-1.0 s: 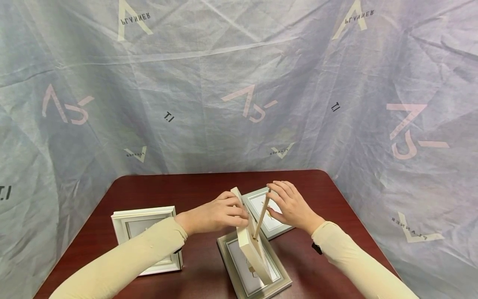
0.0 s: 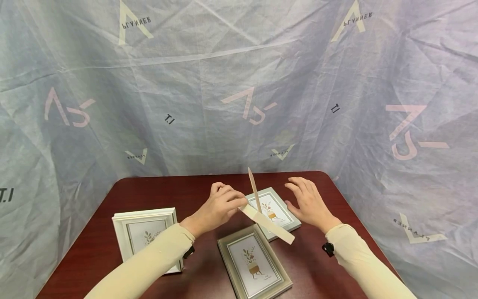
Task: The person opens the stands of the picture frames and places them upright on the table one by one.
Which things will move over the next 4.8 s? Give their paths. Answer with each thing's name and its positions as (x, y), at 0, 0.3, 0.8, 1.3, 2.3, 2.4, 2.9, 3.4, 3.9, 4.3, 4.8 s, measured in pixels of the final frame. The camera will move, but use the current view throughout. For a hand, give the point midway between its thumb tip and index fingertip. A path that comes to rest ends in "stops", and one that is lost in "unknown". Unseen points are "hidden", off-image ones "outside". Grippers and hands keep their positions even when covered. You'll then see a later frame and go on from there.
cream wooden picture frame: (261, 219) (262, 212) (259, 201) (251, 193) (247, 193) (246, 193) (241, 195) (235, 196) (230, 199) (222, 200) (214, 200)
left hand: (243, 206) (244, 201) (240, 194) (236, 190) (233, 187) (233, 187) (227, 186) (219, 187) (214, 189) (206, 189) (197, 187)
right hand: (288, 192) (292, 192) (293, 190) (292, 188) (279, 184) (277, 182) (270, 179) (260, 179) (253, 180) (245, 180) (237, 180)

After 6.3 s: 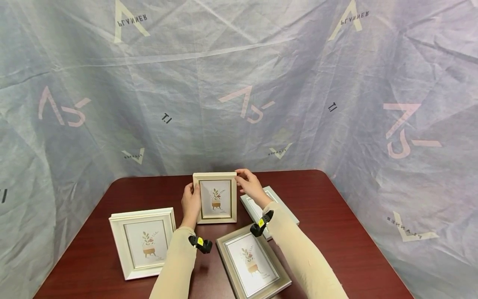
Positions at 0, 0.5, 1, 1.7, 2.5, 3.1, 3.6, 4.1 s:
left hand: (195, 183) (197, 183) (197, 182) (202, 179) (230, 206) (234, 229) (234, 235) (236, 238)
right hand: (235, 174) (236, 172) (237, 174) (250, 180) (255, 201) (256, 216) (255, 224) (255, 225)

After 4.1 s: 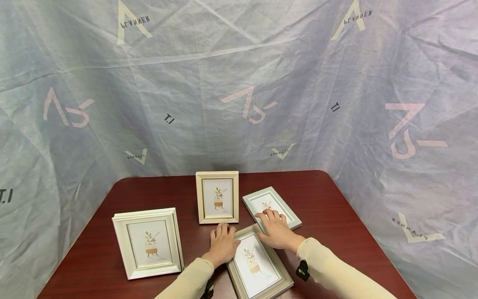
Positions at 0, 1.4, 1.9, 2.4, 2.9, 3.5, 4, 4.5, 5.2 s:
silver-grey picture frame: (253, 263) (253, 255) (249, 248) (247, 233) (244, 232) (242, 233) (245, 229) (249, 232) (251, 236)
left hand: (238, 239) (241, 222) (240, 214) (238, 203) (237, 202) (241, 214) (237, 215) (237, 218) (237, 219)
right hand: (257, 225) (270, 208) (274, 202) (283, 195) (289, 198) (291, 203) (288, 205) (283, 208) (280, 212)

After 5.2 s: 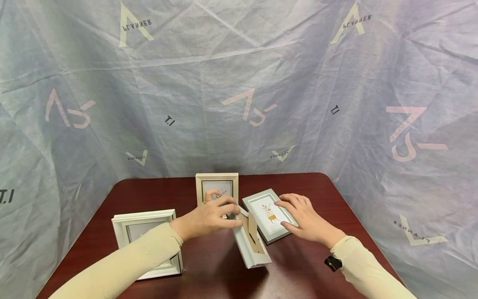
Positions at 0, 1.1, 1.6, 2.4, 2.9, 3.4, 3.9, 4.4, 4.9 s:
silver-grey picture frame: (251, 238) (254, 242) (255, 242) (254, 242) (254, 243) (253, 241) (249, 237) (244, 234) (239, 228)
right hand: (279, 214) (256, 229) (257, 228) (266, 223) (267, 223) (268, 222) (281, 214) (296, 210) (301, 209)

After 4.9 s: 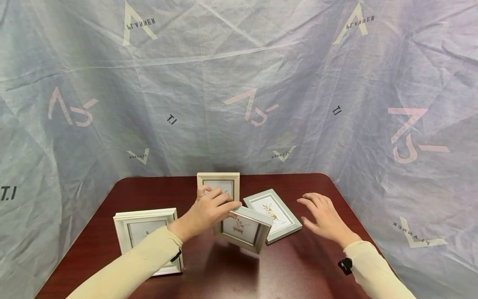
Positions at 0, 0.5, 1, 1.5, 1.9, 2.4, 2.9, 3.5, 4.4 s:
silver-grey picture frame: (240, 228) (236, 225) (234, 226) (234, 226) (235, 230) (235, 230) (231, 231) (220, 231) (213, 231)
left hand: (238, 211) (236, 204) (235, 202) (235, 201) (235, 202) (234, 200) (230, 201) (220, 202) (211, 206)
right hand: (302, 209) (308, 209) (304, 209) (288, 214) (272, 217) (262, 217) (256, 219) (245, 219) (238, 220)

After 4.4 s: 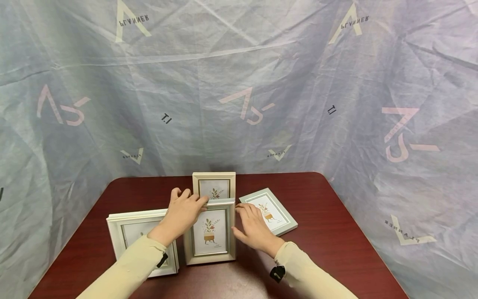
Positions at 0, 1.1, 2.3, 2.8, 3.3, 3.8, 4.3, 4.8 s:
pale blue picture frame: (267, 213) (267, 213) (267, 213) (268, 213) (268, 213) (270, 210) (271, 209) (277, 207)
left hand: (207, 206) (216, 205) (264, 244) (266, 258) (264, 259) stops
right hand: (234, 220) (252, 210) (284, 211) (285, 212) (285, 212) (288, 204) (288, 203) (293, 198)

